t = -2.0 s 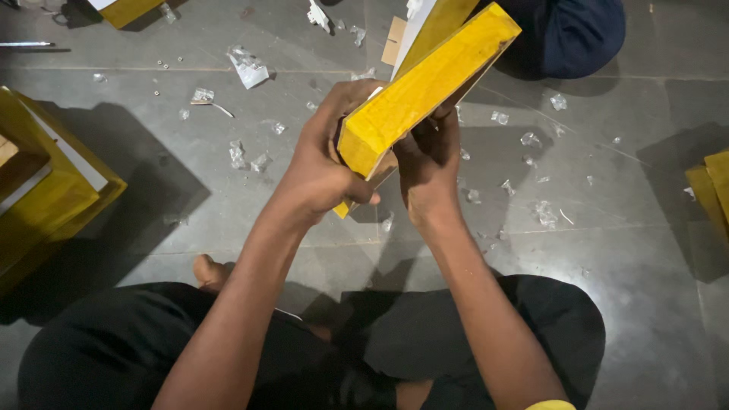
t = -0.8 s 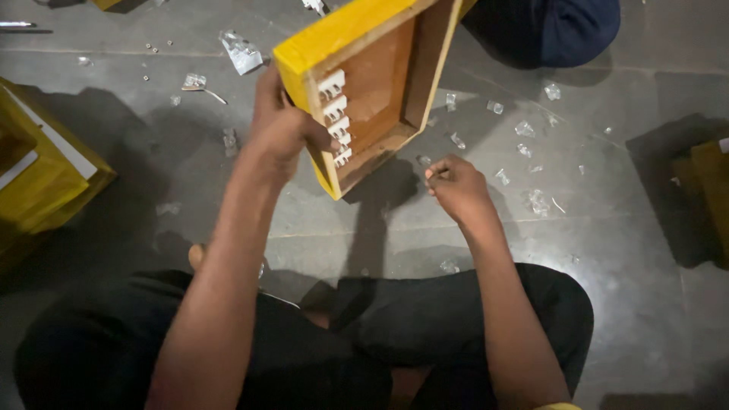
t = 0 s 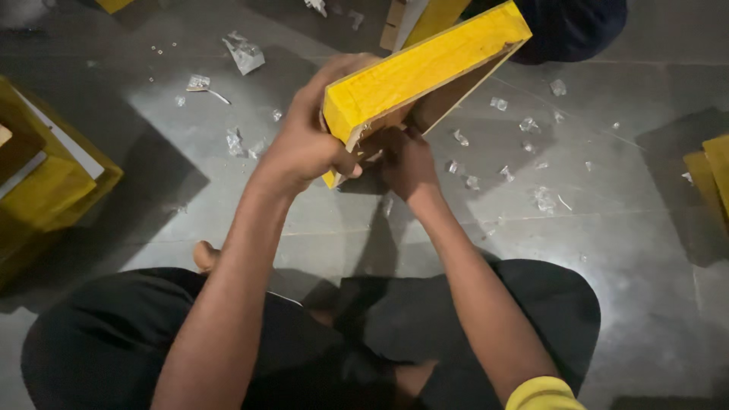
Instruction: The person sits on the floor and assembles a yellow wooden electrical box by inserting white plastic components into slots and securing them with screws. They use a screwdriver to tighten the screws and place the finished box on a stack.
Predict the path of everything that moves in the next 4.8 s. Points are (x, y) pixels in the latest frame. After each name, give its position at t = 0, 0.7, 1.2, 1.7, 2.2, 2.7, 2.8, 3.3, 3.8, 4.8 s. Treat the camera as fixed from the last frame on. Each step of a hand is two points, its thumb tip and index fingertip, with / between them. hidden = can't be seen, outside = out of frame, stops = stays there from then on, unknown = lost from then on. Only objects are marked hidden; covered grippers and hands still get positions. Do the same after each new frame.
yellow wooden electrical box with white switches: (417, 87) (420, 83) (423, 83) (423, 84) (425, 80) (422, 88) (423, 87) (408, 85) (428, 92) (435, 93)
left hand: (355, 165)/(372, 64) (359, 168)/(373, 60) (362, 167)/(370, 58) (358, 170)/(375, 62) (361, 169)/(374, 59) (363, 169)/(378, 69) (363, 168)/(368, 61) (344, 153)/(369, 54) (351, 169)/(379, 73) (361, 158)/(384, 72)
right hand: (388, 152)/(372, 143) (388, 114)/(416, 74) (392, 110)/(408, 78) (395, 112)/(413, 80) (399, 109)/(406, 83) (447, 150)/(445, 148) (472, 154)/(462, 147) (472, 164)/(467, 152) (401, 145)/(401, 128) (400, 119)/(417, 89)

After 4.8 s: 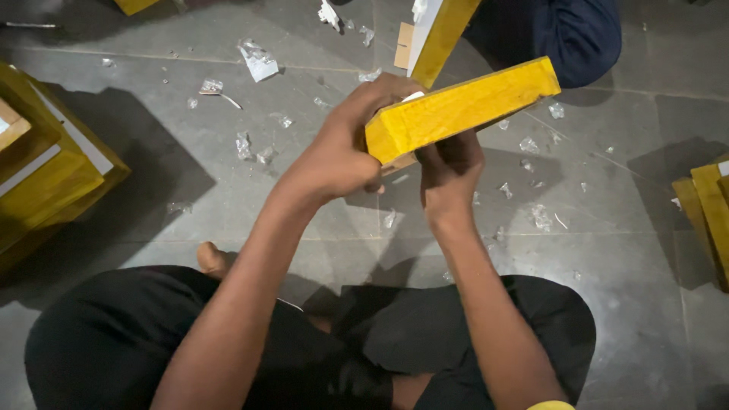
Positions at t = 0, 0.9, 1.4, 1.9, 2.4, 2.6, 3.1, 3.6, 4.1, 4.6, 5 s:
yellow wooden electrical box with white switches: (456, 114) (453, 113) (452, 112) (457, 111) (454, 110) (456, 110) (450, 113) (448, 111) (441, 115) (454, 116) (450, 108)
left hand: (381, 170)/(409, 91) (377, 180)/(411, 98) (379, 183)/(409, 90) (379, 182)/(414, 97) (382, 178)/(412, 91) (384, 180)/(413, 95) (380, 182)/(415, 99) (380, 181)/(402, 91) (378, 180)/(403, 94) (389, 175)/(410, 91) (396, 160)/(405, 85)
right hand: (417, 135)/(435, 108) (416, 133)/(436, 105) (415, 135)/(424, 113) (424, 129)/(419, 115) (416, 127)/(417, 115) (422, 126)/(426, 113) (403, 153)/(423, 126) (404, 157)/(419, 129) (409, 158)/(422, 129) (393, 180)/(396, 172) (245, 182)/(251, 180)

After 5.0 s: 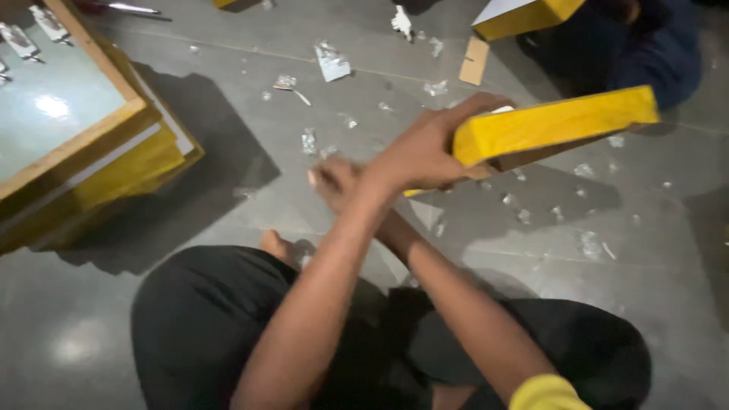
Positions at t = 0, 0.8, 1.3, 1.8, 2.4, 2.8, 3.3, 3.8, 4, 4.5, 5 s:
yellow wooden electrical box with white switches: (549, 132) (484, 160) (515, 150) (535, 141) (527, 143) (530, 149) (546, 149) (550, 150) (550, 151) (546, 150) (540, 148)
left hand: (486, 176)/(501, 105) (466, 186)/(509, 101) (483, 175)/(525, 94) (483, 157)/(490, 89) (455, 181)/(483, 119) (456, 190)/(482, 127) (464, 199)/(502, 131) (462, 199)/(502, 140) (460, 201)/(504, 137) (458, 200)/(500, 135) (452, 199)/(495, 132)
right hand: (318, 182)/(322, 179) (279, 47)/(271, 28) (222, 131)/(214, 120) (413, 226)/(414, 237) (508, 167)/(511, 165) (495, 166)/(500, 162) (490, 163)/(497, 158) (495, 175)/(500, 163) (500, 167)/(508, 153) (476, 198)/(506, 166) (476, 202)/(499, 168)

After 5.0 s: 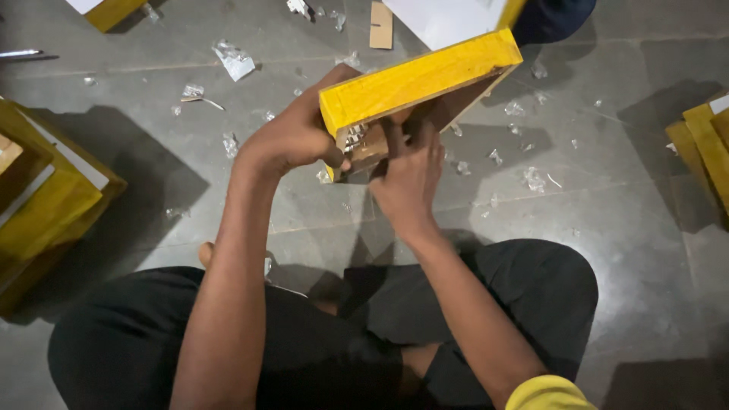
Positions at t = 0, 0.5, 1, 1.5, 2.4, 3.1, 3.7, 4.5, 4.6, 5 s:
left hand: (343, 169)/(369, 91) (342, 169)/(367, 95) (345, 172)/(364, 86) (349, 174)/(366, 111) (360, 173)/(371, 109) (354, 172)/(367, 111) (355, 177)/(377, 116) (352, 181)/(377, 122) (353, 181)/(376, 121) (355, 179)/(370, 114)
right hand: (382, 164)/(389, 126) (380, 162)/(388, 117) (383, 160)/(390, 118) (395, 187)/(392, 176) (363, 225)/(360, 190) (370, 219)/(360, 199) (399, 141)/(398, 140) (383, 145)/(403, 125) (382, 144)/(402, 123) (378, 143)/(386, 126)

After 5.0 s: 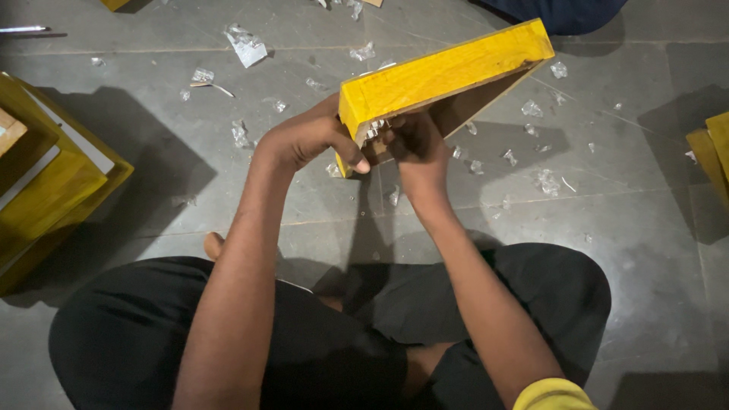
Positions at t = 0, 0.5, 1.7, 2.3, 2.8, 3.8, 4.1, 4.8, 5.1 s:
left hand: (360, 167)/(379, 101) (359, 167)/(383, 109) (361, 166)/(385, 109) (360, 165)/(387, 106) (360, 167)/(384, 104) (364, 172)/(389, 112) (360, 175)/(389, 119) (362, 171)/(389, 111) (360, 173)/(391, 111)
right hand: (386, 131)/(395, 114) (391, 126)/(392, 121) (389, 166)/(400, 122) (400, 147)/(410, 117) (403, 146)/(410, 120) (390, 143)/(400, 126) (392, 135)/(398, 125) (392, 159)/(408, 128) (386, 165)/(390, 132)

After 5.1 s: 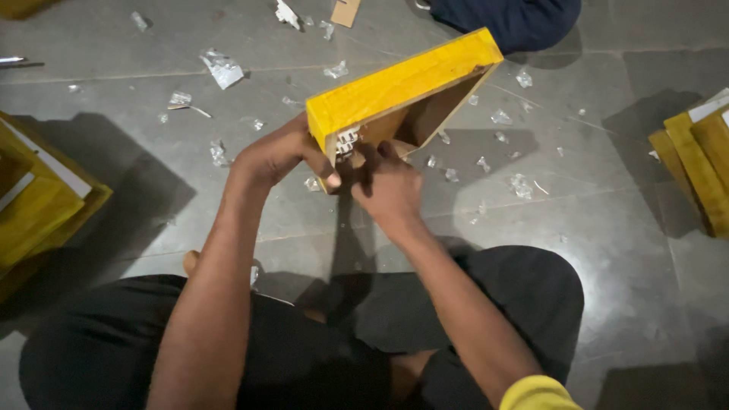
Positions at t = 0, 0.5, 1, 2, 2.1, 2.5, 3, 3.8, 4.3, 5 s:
yellow wooden electrical box with white switches: (395, 102) (402, 104) (396, 100) (398, 109) (397, 99) (389, 100) (390, 100) (381, 107) (385, 106) (389, 109)
left hand: (333, 184)/(359, 123) (333, 185)/(357, 125) (333, 186)/(355, 120) (333, 183)/(354, 123) (333, 181)/(354, 122) (331, 172)/(351, 115) (329, 177)/(352, 121) (325, 172)/(344, 118) (323, 174)/(339, 122) (333, 177)/(349, 132)
right hand: (359, 175)/(360, 143) (364, 169)/(377, 132) (375, 168)/(374, 132) (364, 179)/(373, 141) (369, 173)/(375, 130) (363, 178)/(366, 134) (363, 177)/(366, 133) (375, 174)/(379, 132) (390, 183)/(392, 161) (354, 223)/(355, 211)

